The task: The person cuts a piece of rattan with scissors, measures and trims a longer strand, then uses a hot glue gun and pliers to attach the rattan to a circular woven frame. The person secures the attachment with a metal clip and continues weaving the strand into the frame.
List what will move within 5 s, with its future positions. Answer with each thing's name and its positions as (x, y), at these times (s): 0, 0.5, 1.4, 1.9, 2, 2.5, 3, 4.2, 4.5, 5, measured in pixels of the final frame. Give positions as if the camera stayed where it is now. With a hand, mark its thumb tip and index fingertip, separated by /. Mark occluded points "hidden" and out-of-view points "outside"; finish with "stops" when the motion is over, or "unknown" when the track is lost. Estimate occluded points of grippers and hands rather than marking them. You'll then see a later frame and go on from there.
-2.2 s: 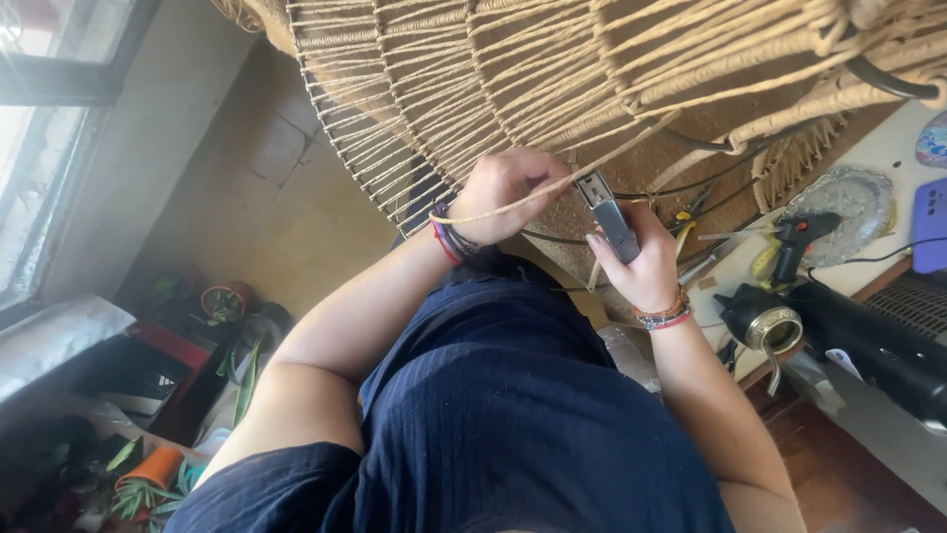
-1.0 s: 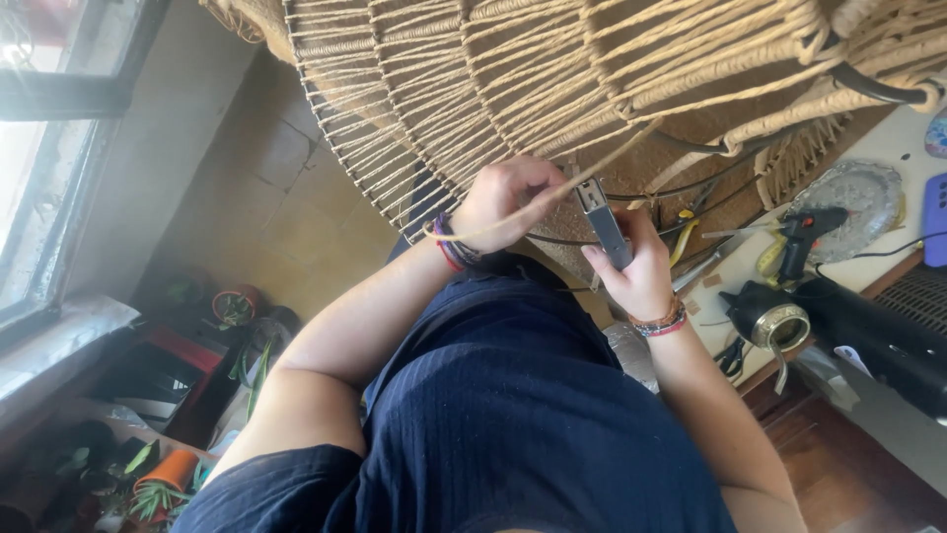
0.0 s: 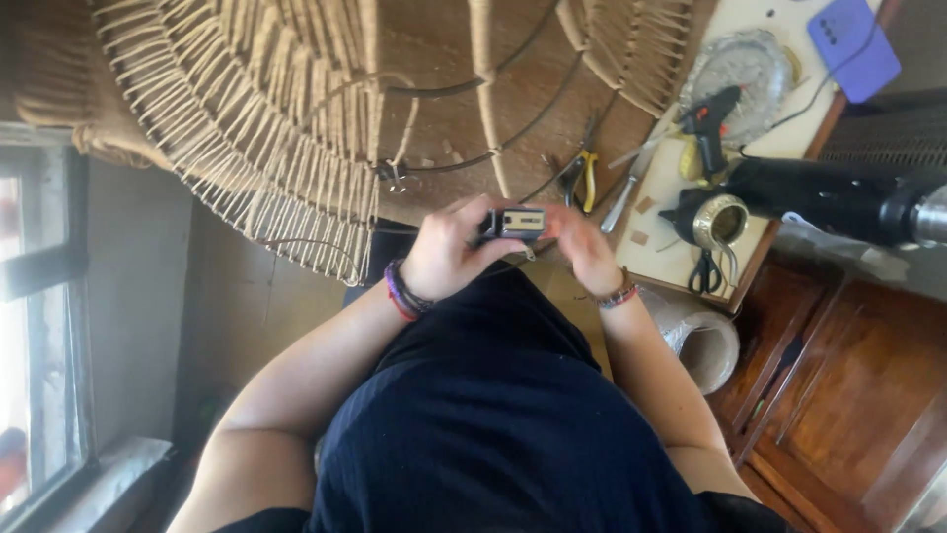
dark grey metal staple gun: (513, 224) (537, 247) (504, 258) (495, 260) (492, 258) (492, 260) (514, 254) (476, 257) (461, 243) (475, 239)
yellow and black needle-nose pliers: (583, 163) (595, 162) (626, 299) (628, 302) (627, 301) (634, 302) (652, 290) (631, 298) (634, 277) (625, 276)
left hand: (524, 246)/(512, 206) (533, 251)/(539, 221) (537, 269)/(568, 243) (529, 274)/(563, 234) (526, 272)/(560, 232) (524, 274)/(567, 229) (527, 253)/(563, 234) (495, 244)/(552, 221) (524, 261)/(571, 244) (489, 231)/(563, 236)
right hand: (561, 223)/(535, 213) (588, 191)/(609, 177) (661, 293)/(650, 275) (662, 296)/(654, 277) (666, 299)/(656, 278) (676, 296)/(666, 278) (675, 299)/(665, 274) (681, 274)/(672, 278) (683, 292)/(654, 254) (669, 278)/(639, 255)

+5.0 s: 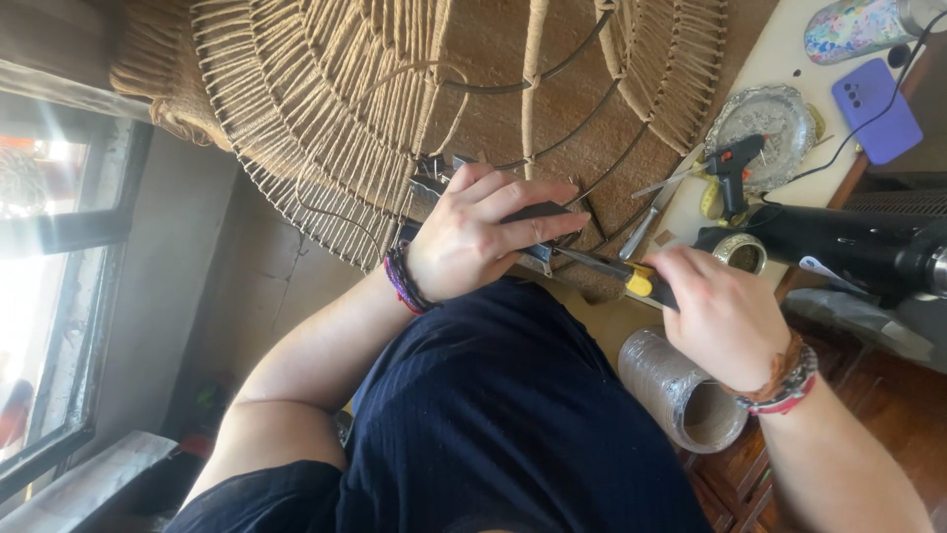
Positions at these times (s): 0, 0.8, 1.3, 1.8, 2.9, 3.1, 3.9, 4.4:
dark grey metal staple gun: (503, 212) (504, 201) (505, 194) (501, 189) (546, 214) (553, 211) (570, 134) (558, 129)
yellow and black needle-nose pliers: (638, 278) (606, 304) (605, 296) (603, 286) (623, 283) (632, 247) (618, 174) (617, 175)
slim black snips: (590, 216) (590, 216) (590, 216) (590, 216) (590, 216) (590, 216) (590, 216) (612, 226)
left hand: (516, 209)/(585, 215) (528, 226)/(559, 208) (535, 224)/(570, 201) (530, 214)/(566, 190) (557, 225)/(575, 201) (571, 224)/(577, 183) (544, 113)/(520, 100) (585, 151)/(560, 123)
right hand: (681, 287)/(654, 261) (622, 339)/(593, 334) (629, 324)/(598, 329) (625, 309)/(595, 307) (625, 323)/(595, 341) (626, 275)/(620, 272) (582, 220)/(592, 192) (612, 245)/(618, 230)

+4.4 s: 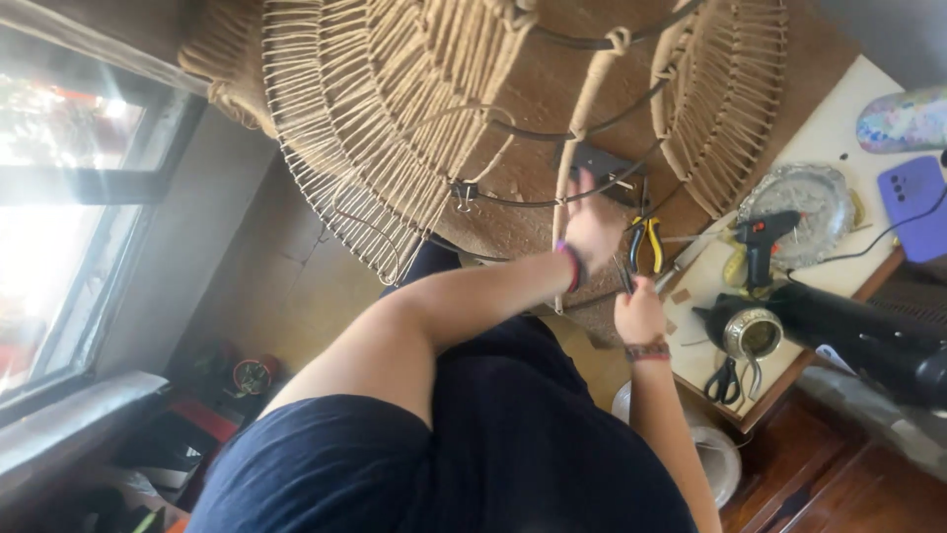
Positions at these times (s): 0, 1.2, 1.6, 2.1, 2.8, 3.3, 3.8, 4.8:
slim black snips: (627, 278) (469, 189) (468, 184) (470, 180) (471, 163) (471, 168) (468, 161) (473, 167)
loose tan rattan strand: (473, 107) (479, 176) (476, 172) (476, 171) (478, 192) (476, 192) (475, 191) (469, 185)
left hand: (613, 203)/(593, 171) (488, 179)/(489, 171) (482, 180)/(484, 172) (479, 185)/(481, 176) (475, 173)/(477, 166) (476, 173)/(478, 168) (475, 171)/(475, 167) (472, 176)/(474, 176)
right hand: (625, 294)/(633, 281) (521, 220)/(513, 201) (520, 219)/(511, 200) (522, 219)/(511, 202) (531, 208)/(514, 195) (526, 207)/(512, 190) (527, 204)/(509, 193) (527, 212)/(503, 194)

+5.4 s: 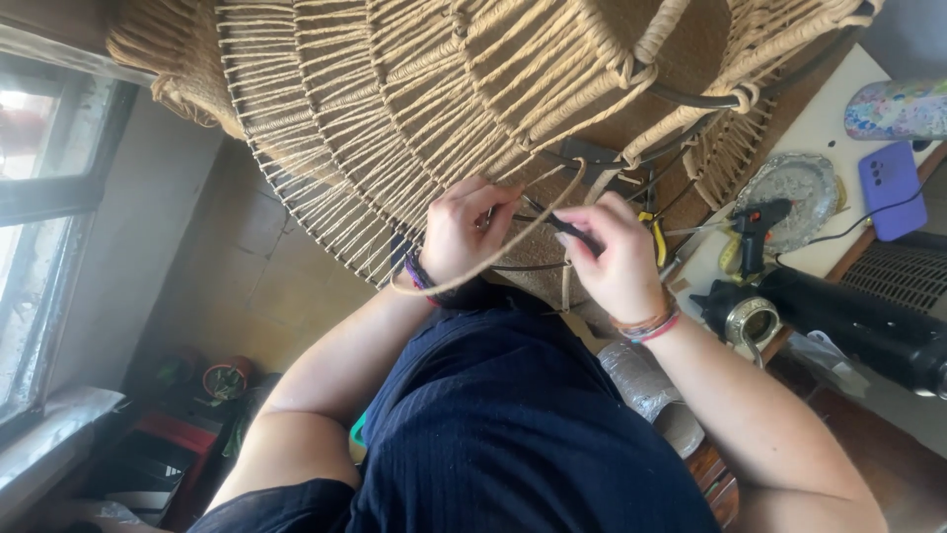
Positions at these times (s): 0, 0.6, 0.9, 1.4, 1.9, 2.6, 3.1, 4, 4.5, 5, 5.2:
slim black snips: (562, 225) (551, 223) (544, 214) (542, 215) (544, 212) (556, 236) (547, 232) (550, 230) (555, 229) (568, 231) (568, 232)
loose tan rattan strand: (528, 227) (522, 223) (523, 224) (523, 223) (525, 230) (524, 199) (518, 201) (519, 199) (528, 221) (537, 242) (536, 238)
right hand: (563, 230)/(557, 214) (555, 237)/(556, 222) (567, 229)/(546, 214) (567, 234)/(550, 218) (575, 232)/(554, 216) (573, 254)/(567, 241) (563, 249)/(556, 237) (565, 245)/(557, 233) (570, 242)/(560, 230) (570, 230)/(566, 225) (570, 231)/(565, 221)

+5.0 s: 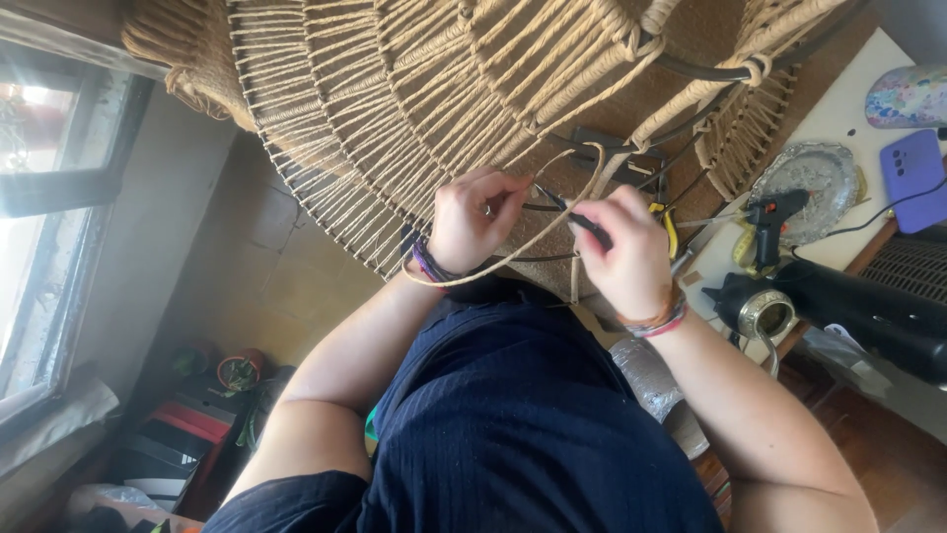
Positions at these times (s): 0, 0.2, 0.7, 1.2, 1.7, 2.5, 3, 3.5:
slim black snips: (577, 218) (578, 218) (556, 199) (555, 197) stops

